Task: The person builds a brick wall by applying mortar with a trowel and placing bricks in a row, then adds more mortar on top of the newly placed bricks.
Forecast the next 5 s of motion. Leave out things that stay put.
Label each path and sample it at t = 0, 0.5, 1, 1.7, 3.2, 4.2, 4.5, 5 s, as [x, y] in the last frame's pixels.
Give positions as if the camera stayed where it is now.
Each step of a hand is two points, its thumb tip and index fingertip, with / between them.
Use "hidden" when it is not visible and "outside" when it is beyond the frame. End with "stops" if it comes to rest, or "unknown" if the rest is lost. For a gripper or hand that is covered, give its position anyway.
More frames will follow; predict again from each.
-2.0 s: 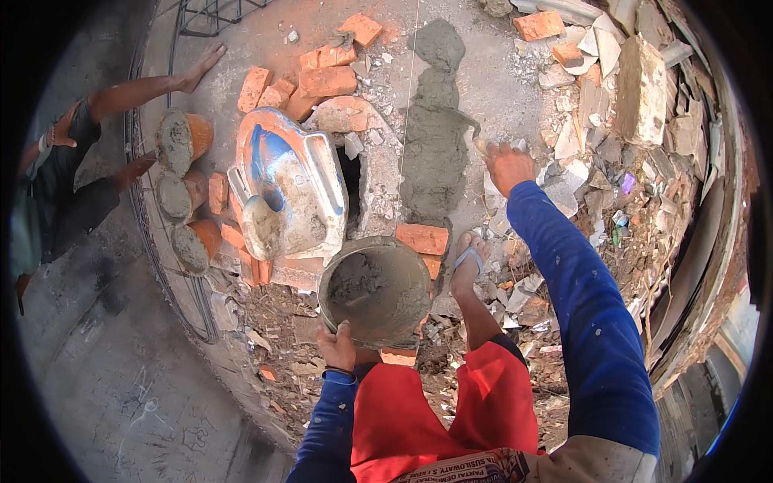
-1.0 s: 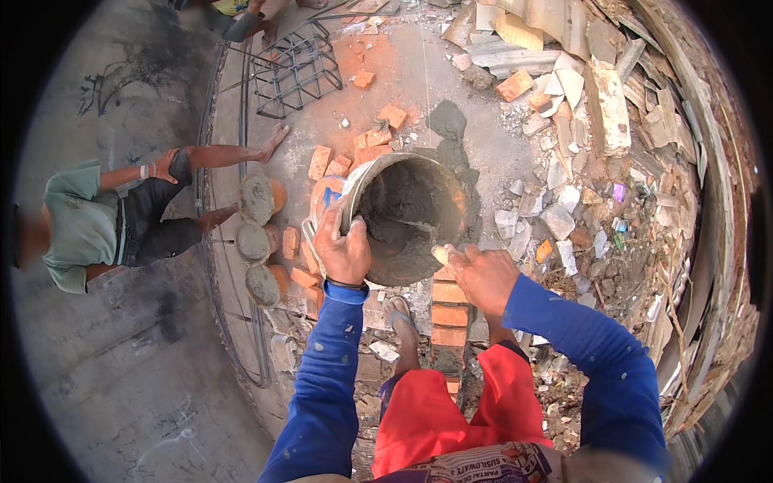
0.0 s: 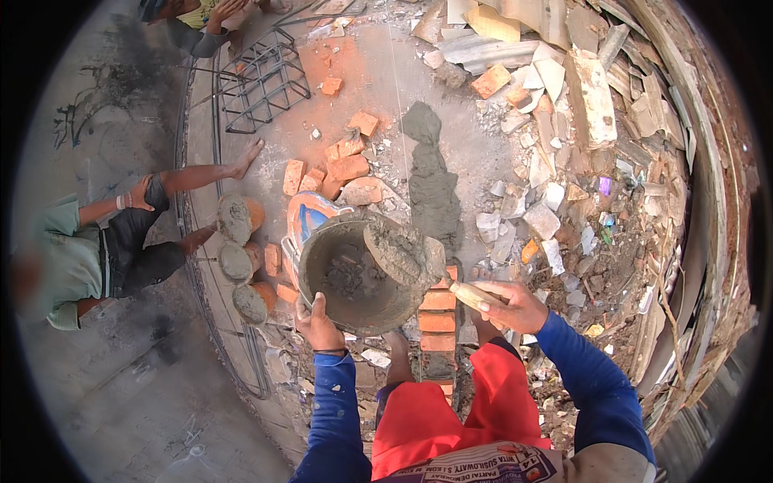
mortar bucket: [364, 274] [362, 301] [364, 256] [273, 280] outside [178, 476] outside hidden
wooden-handled trowel: [444, 280] [454, 161] [371, 246] [294, 240] outside outside outside outside
left hand: [321, 296]/[310, 282] [330, 319]/[320, 316] [312, 266]/[306, 247] [200, 284]/[184, 235] [126, 471]/[101, 465] [147, 452]/[123, 444] outside unknown
right hand: [482, 305]/[471, 284] [474, 186]/[474, 172] [413, 290]/[406, 273] [390, 330]/[364, 292] outside outside outside outside

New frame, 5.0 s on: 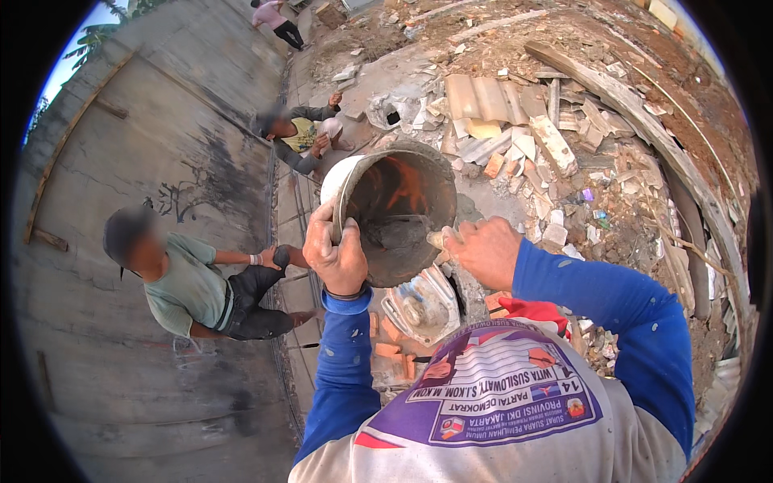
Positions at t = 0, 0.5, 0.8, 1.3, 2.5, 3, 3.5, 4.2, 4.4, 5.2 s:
mortar bucket: [391, 213] [421, 172] [435, 169] [432, 275] [467, 340] [440, 379] [432, 405] [437, 387] stops
wooden-handled trowel: [428, 233] [454, 209] [455, 215] [500, 255] [496, 333] [459, 367] [445, 387] [440, 379] stops
red brick: [397, 366] [397, 366] [397, 366] [397, 366] [397, 366] [397, 366] [397, 366] [399, 365] [398, 370] [484, 321]
left hand: [349, 224]/[346, 212] [398, 170]/[397, 165] [404, 158]/[398, 159] [413, 285]/[410, 288] [469, 364]/[463, 363] [450, 397]/[445, 400] [449, 416]/[449, 419] [448, 401]/[451, 408] [453, 401]/[456, 411] [468, 332]/[470, 330]
right hand: [462, 256]/[457, 235] [493, 218]/[502, 220] [493, 212]/[499, 216] [512, 228]/[511, 235] [491, 315]/[488, 310] [450, 364]/[449, 357] [434, 384]/[433, 379] [403, 360]/[390, 361] [408, 364]/[394, 362] [488, 317]/[491, 326]

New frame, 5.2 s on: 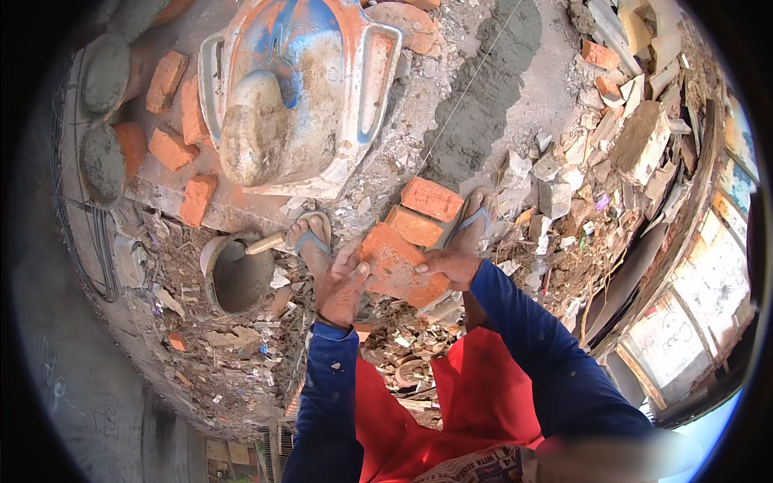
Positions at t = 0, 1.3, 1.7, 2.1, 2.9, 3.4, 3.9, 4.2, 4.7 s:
red brick: [402, 266] [441, 165] [442, 165] [442, 165] [448, 168] stops
red brick: [197, 200] [197, 200] [197, 200] [197, 200] [201, 192] [242, 245] [457, 230] [487, 152] [460, 131]
left hand: [357, 263]/[356, 242] [398, 275]/[379, 265] [389, 285]/[372, 273] [375, 284]/[359, 274] [211, 209]/[181, 191] [232, 238]/[246, 232] [441, 223]/[457, 236] [438, 269]/[441, 281] [402, 282]/[404, 288]
right hand: [417, 268]/[400, 265] [443, 186]/[456, 156] [448, 180]/[457, 158] [449, 185]/[459, 156] [429, 271]/[436, 252] [349, 256]/[352, 224] [474, 255]/[471, 205] [489, 179]/[502, 147] [460, 150]/[475, 117]

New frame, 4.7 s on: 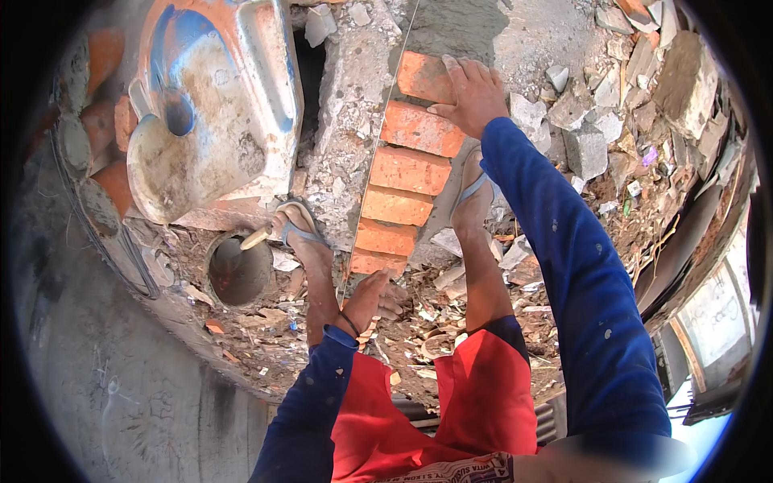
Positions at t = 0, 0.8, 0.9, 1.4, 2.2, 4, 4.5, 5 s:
red brick: [144, 180] [144, 180] [144, 180] [144, 180] [144, 180] [446, 38] stops
left hand: [385, 271]/[397, 273] [389, 272]/[399, 272] [389, 272]/[400, 275] [386, 270]/[396, 271] [180, 203]/[179, 211] [349, 315]/[344, 300] [371, 312]/[361, 295] [370, 312]/[360, 293]
right hand: [439, 103]/[450, 57] [445, 101]/[448, 61] [445, 100]/[445, 61] [445, 100]/[444, 62] [476, 164]/[491, 132] [460, 57]/[441, 21] [462, 50]/[473, 16] [453, 48]/[461, 15]

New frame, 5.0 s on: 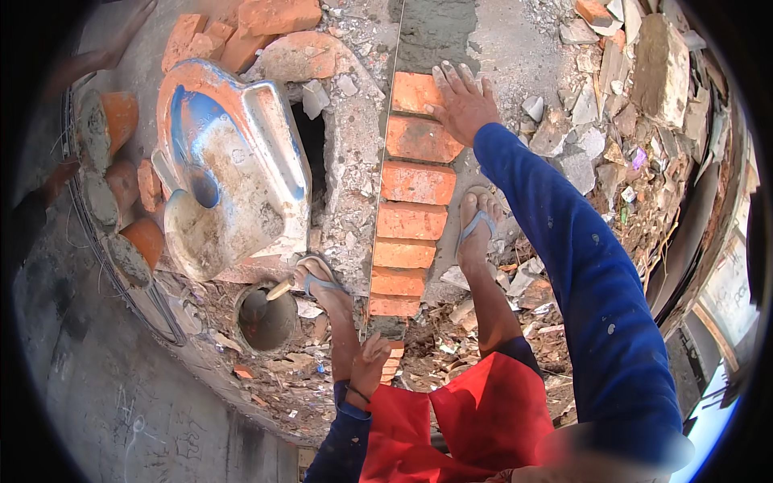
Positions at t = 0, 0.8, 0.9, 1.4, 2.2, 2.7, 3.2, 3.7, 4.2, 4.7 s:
red brick: [425, 94] [424, 94] [428, 93] [441, 94] [433, 91] stops
red brick: [174, 202] [174, 202] [174, 202] [174, 202] [174, 202] [166, 229] [158, 260] [365, 250] [471, 61] [439, 42]
left hand: [388, 349]/[379, 333] [383, 347]/[374, 333] [384, 346]/[374, 332] [235, 302]/[237, 297] [186, 205]/[187, 204] [186, 214]/[188, 212] [164, 271]/[166, 267] [374, 288]/[363, 256] [437, 304]/[418, 285] [424, 324]/[407, 309]
right hand: [433, 105]/[436, 71] [429, 106]/[430, 72] [431, 105]/[433, 71] [456, 158]/[460, 125] [447, 109]/[439, 81] [447, 104]/[435, 78] [431, 175]/[450, 138] [392, 281]/[388, 219] [480, 93]/[477, 54] [457, 61]/[446, 31]

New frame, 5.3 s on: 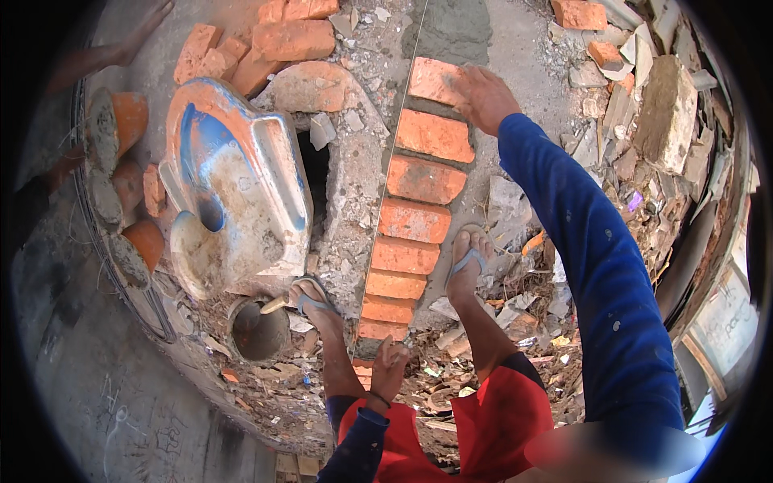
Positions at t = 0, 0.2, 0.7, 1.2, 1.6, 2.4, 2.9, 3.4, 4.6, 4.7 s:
red brick: [294, 41] [294, 41] [294, 41] [294, 41] [294, 41] outside [449, 20] [449, 29] [450, 37] [447, 37]
left hand: [405, 353]/[392, 338] [407, 352]/[394, 336] [401, 353]/[388, 336] [404, 353]/[391, 338] [396, 359]/[385, 344] [396, 358]/[393, 347] [407, 360]/[398, 350] [409, 364]/[403, 354] stops
right hand: [462, 102]/[448, 77] [460, 103]/[446, 77] [458, 102]/[446, 76] [459, 101]/[446, 76] [438, 94]/[433, 65] [319, 0]/outside [453, 39]/[462, 7] [463, 49]/[451, 16] [460, 56]/[443, 23] [459, 56]/[441, 23]

